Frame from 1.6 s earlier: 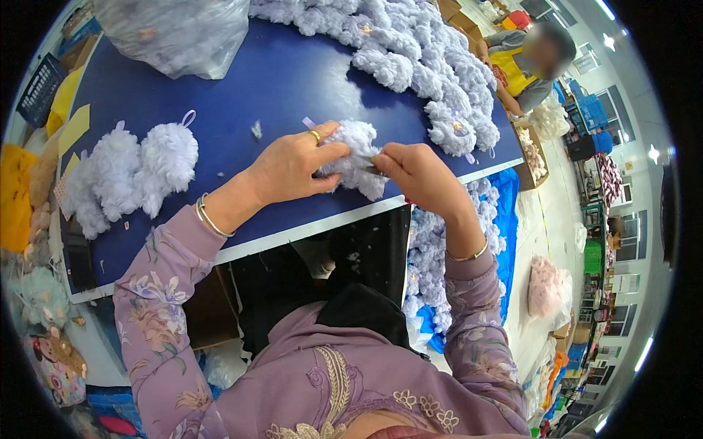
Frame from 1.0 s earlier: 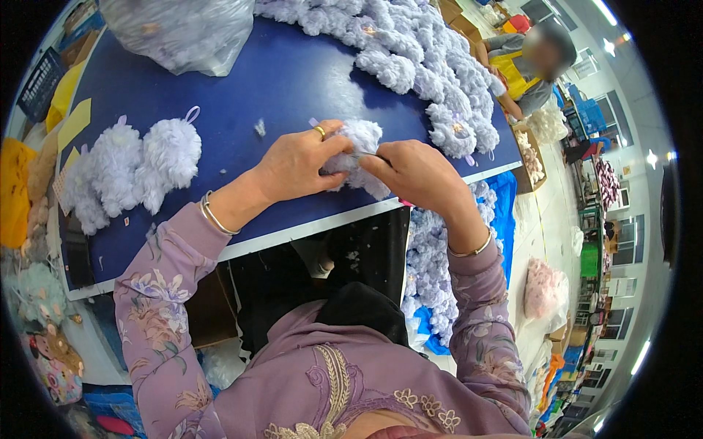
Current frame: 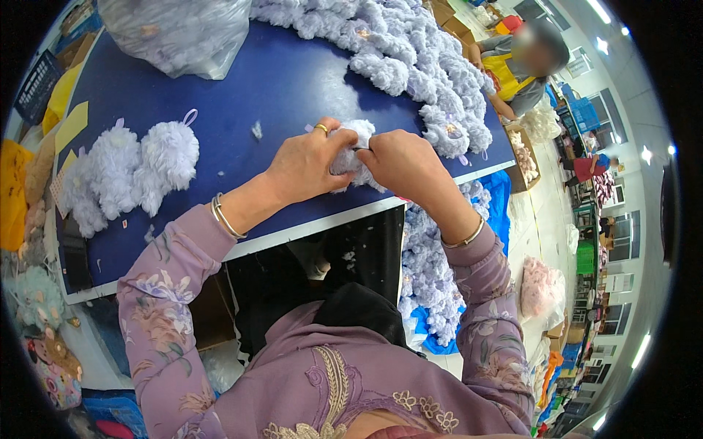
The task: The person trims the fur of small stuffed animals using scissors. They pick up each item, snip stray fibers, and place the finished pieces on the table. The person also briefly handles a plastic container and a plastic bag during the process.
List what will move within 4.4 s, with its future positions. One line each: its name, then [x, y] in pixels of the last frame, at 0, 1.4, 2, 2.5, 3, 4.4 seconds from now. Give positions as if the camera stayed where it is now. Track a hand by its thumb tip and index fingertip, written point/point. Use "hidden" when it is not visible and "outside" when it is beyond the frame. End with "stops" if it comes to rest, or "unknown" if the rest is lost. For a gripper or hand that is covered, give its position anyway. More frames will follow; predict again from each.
fluffy lavender plush doll: [354, 154] [359, 162] [361, 158] [358, 157] [354, 155] [361, 168]
thread snips with red cord: [370, 151] [369, 133] [391, 146] [373, 157] [366, 154] [393, 170]
left hand: [346, 173]/[350, 141] [351, 169]/[350, 150] [351, 174]/[353, 151] [351, 173]/[353, 146] [350, 173]/[353, 144] [354, 163]/[351, 172]
right hand: [362, 156]/[381, 162] [356, 141]/[357, 148] [385, 152]/[394, 156] [375, 163]/[389, 170] [366, 163]/[376, 167] [376, 172]/[377, 174]

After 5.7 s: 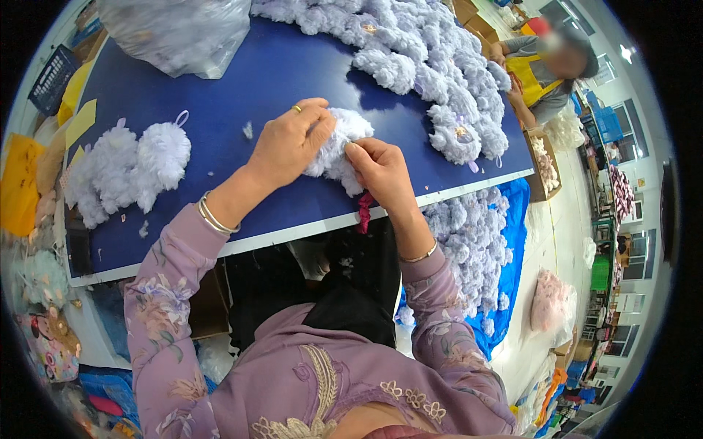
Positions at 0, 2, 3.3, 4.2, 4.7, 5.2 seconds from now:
fluffy lavender plush doll: [341, 148] [333, 164] [335, 165] [337, 171] stops
thread snips with red cord: [358, 154] [357, 160] [355, 161] [357, 151] [371, 147] [375, 148]
left hand: [331, 124]/[324, 115] [332, 134]/[328, 138] [337, 131]/[330, 141] [340, 135]/[337, 142] stops
right hand: [347, 147]/[347, 161] [346, 170]/[351, 170] [347, 172]/[356, 172] [341, 157]/[345, 149] [347, 157]/[350, 159] [352, 159]/[352, 152]

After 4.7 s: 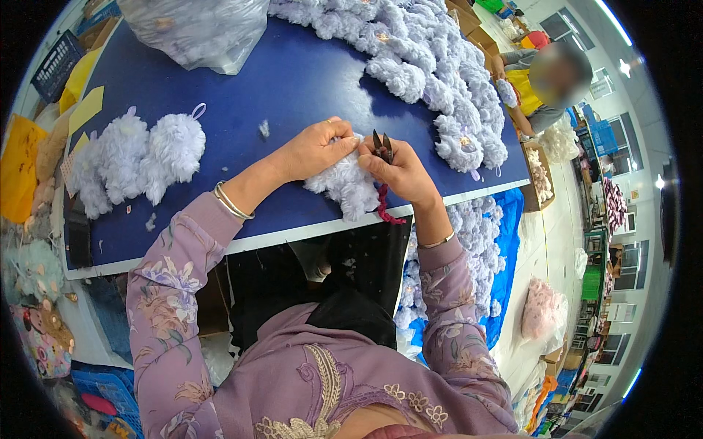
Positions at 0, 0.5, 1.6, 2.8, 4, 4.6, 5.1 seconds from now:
fluffy lavender plush doll: [345, 178] [345, 179] [331, 190] [142, 135] stops
fluffy lavender plush doll: [459, 144] [459, 144] [459, 144] [459, 144] [375, 127] [370, 154] [369, 173]
thread snips with red cord: [383, 151] [388, 153] [377, 154] [476, 182] [427, 153] [418, 163] [415, 163]
left hand: [353, 144]/[348, 149] [353, 143]/[348, 149] [346, 147]/[341, 148] [255, 129]/[254, 99] [361, 164]/[360, 152] [368, 171]/[372, 140] [368, 186]/[373, 161]
right hand: [361, 160]/[363, 162] [366, 162]/[365, 156] [359, 164]/[361, 160] [466, 171]/[453, 166] [384, 155]/[388, 131] [375, 172]/[376, 147] [374, 187]/[372, 160]

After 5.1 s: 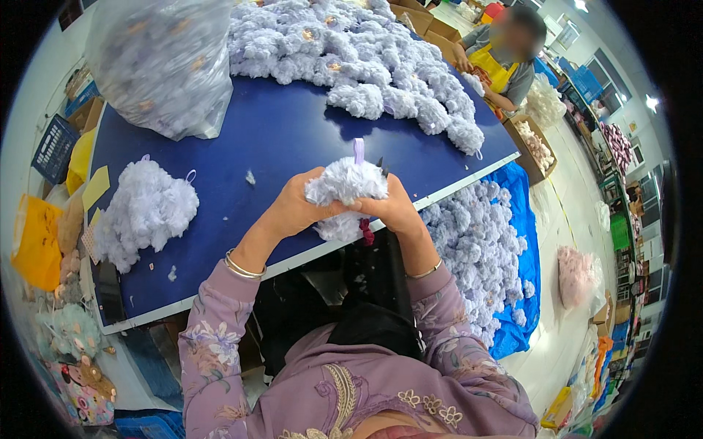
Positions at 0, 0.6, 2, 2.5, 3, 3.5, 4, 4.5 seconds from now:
fluffy lavender plush doll: [346, 193] [343, 191] [348, 174] [359, 181] [525, 247] hidden hidden hidden
thread snips with red cord: [382, 172] [378, 172] [400, 171] [413, 171] [401, 158] [395, 170] [329, 135] [317, 135]
left hand: [346, 205]/[347, 182] [342, 199]/[342, 180] [323, 159]/[319, 155] [310, 153]/[309, 152] [319, 167]/[323, 166] [168, 312]/[168, 306] outside outside
right hand: [350, 204]/[345, 181] [342, 200]/[342, 170] [380, 167]/[378, 169] [400, 167]/[398, 166] [390, 155]/[383, 160] [394, 152]/[383, 152] [323, 132]/[323, 129] [315, 137]/[321, 122]

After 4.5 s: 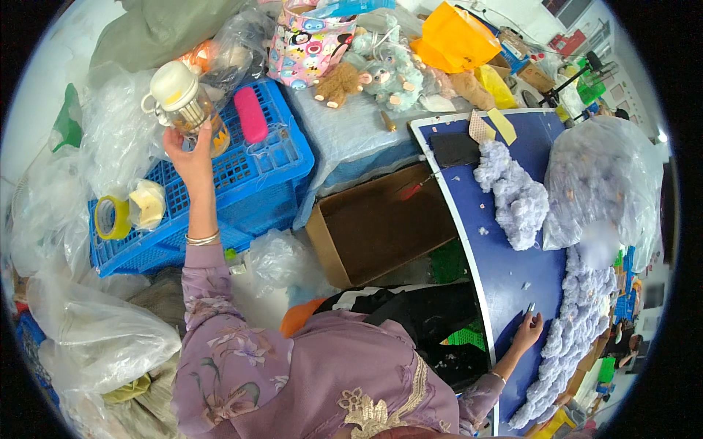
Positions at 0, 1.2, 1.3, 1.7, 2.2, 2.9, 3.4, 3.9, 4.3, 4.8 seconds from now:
clear plastic drink bottle: [196, 116] [441, 275] [440, 271] [437, 263] [441, 265] [448, 295] [466, 270] [478, 262] [495, 282] [508, 280]
cream bottle cap with strap: [172, 85] [494, 262] [491, 258] [487, 247] [487, 247] [484, 234] [475, 219] [480, 196] [490, 183] [511, 187]
left hand: [204, 124]/[169, 127] [421, 298]/[438, 261] [420, 294]/[437, 256] [417, 295]/[438, 249] [418, 292]/[440, 247] [425, 317]/[467, 272] [446, 299]/[471, 250] [447, 288]/[478, 232] [464, 274]/[489, 229] [489, 254]/[506, 235]
right hand: [529, 312]/[536, 313] [462, 273]/[488, 252] [462, 265]/[487, 251] [468, 283]/[469, 245] [467, 285]/[486, 231] [479, 245]/[488, 223] [497, 271]/[511, 255] [488, 312]/[507, 298] [491, 365]/[521, 362] [494, 368]/[526, 367]

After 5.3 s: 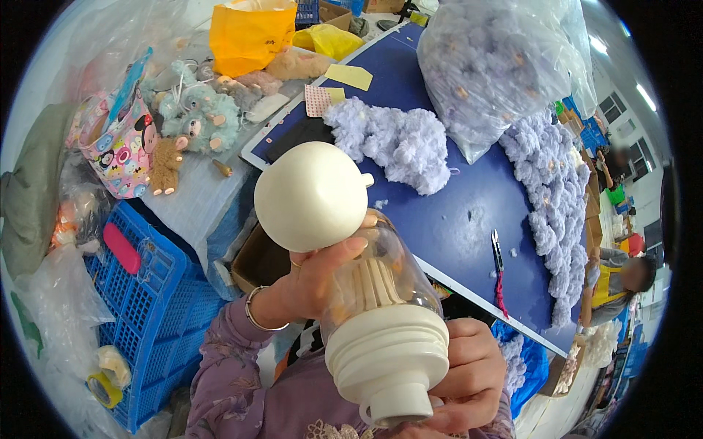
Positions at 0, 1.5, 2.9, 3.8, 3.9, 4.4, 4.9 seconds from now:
clear plastic drink bottle: [379, 307] [372, 278] [384, 300] [371, 311] [370, 317] [388, 314] [396, 304]
cream bottle cap with strap: [311, 196] [345, 221] [449, 233] [425, 289] [429, 294] [439, 294] [445, 282]
left hand: [345, 260]/[366, 222] [373, 308]/[362, 245] [381, 332]/[394, 260] [366, 342]/[393, 262] [360, 346]/[395, 268] [382, 344]/[413, 266] [388, 334]/[414, 256]
right hand: [419, 417]/[428, 419] [430, 252]/[411, 253] [454, 252]/[453, 206] [442, 309]/[416, 281] [442, 317]/[423, 283] [439, 300]/[439, 261] [453, 293]/[439, 257]

